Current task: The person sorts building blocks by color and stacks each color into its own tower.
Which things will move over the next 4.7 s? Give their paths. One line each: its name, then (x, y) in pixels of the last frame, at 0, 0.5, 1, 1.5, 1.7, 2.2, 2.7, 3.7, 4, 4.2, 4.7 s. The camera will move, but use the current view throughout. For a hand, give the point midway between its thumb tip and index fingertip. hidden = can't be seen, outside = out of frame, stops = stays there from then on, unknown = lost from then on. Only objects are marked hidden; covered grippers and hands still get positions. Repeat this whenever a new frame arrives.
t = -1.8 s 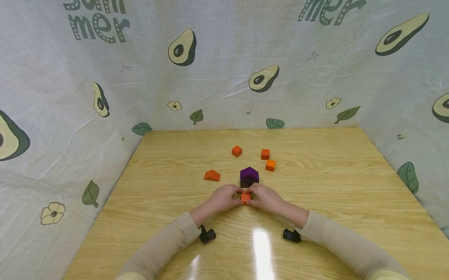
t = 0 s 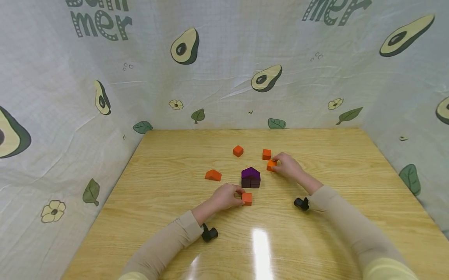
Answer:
light orange cube block: (272, 166) (272, 166) (270, 178) (261, 195) (258, 199) stops
right hand: (274, 165) (275, 165) (274, 180) (264, 197) (260, 200) (259, 201) unknown

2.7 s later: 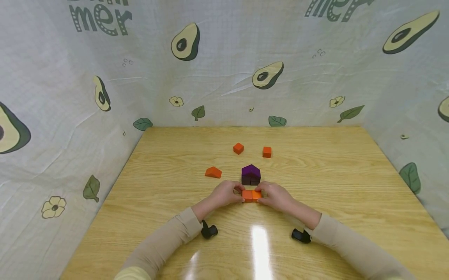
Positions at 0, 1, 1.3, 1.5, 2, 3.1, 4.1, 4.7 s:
orange cube block: (267, 152) (267, 152) (267, 152) (267, 152) (267, 152) (268, 152) (266, 180) (257, 191)

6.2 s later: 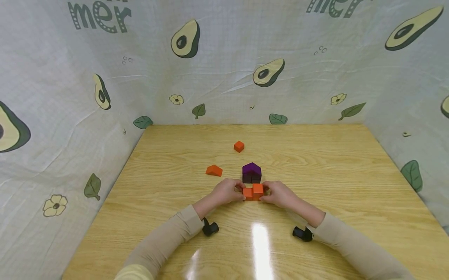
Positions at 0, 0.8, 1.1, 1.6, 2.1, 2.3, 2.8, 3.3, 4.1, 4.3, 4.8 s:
orange cube block: (239, 146) (239, 146) (239, 146) (239, 146) (240, 147) (240, 147) (238, 151) (238, 153) (232, 162) (232, 170) (239, 185)
left hand: (247, 196) (247, 196) (245, 193) (237, 147) (239, 146) (241, 148) (238, 152) (237, 152) (231, 162) (232, 171) (239, 186)

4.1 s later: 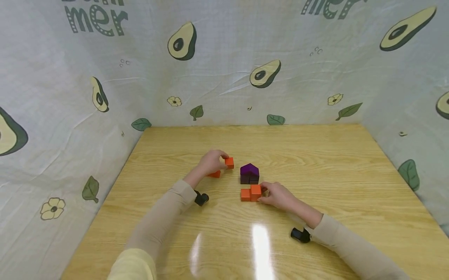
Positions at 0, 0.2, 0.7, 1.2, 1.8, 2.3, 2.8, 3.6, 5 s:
orange cube block: (229, 163) (230, 171) (237, 186) (245, 189) stops
left hand: (229, 163) (230, 172) (237, 187) (245, 191) (246, 192) (247, 192) (247, 192) (227, 170) (213, 169)

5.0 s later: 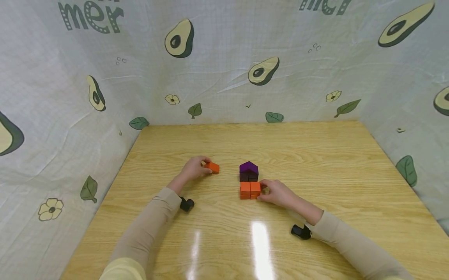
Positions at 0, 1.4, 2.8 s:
orange triangular block: (212, 168) (239, 171) (251, 184)
left hand: (212, 167) (241, 174) (253, 185)

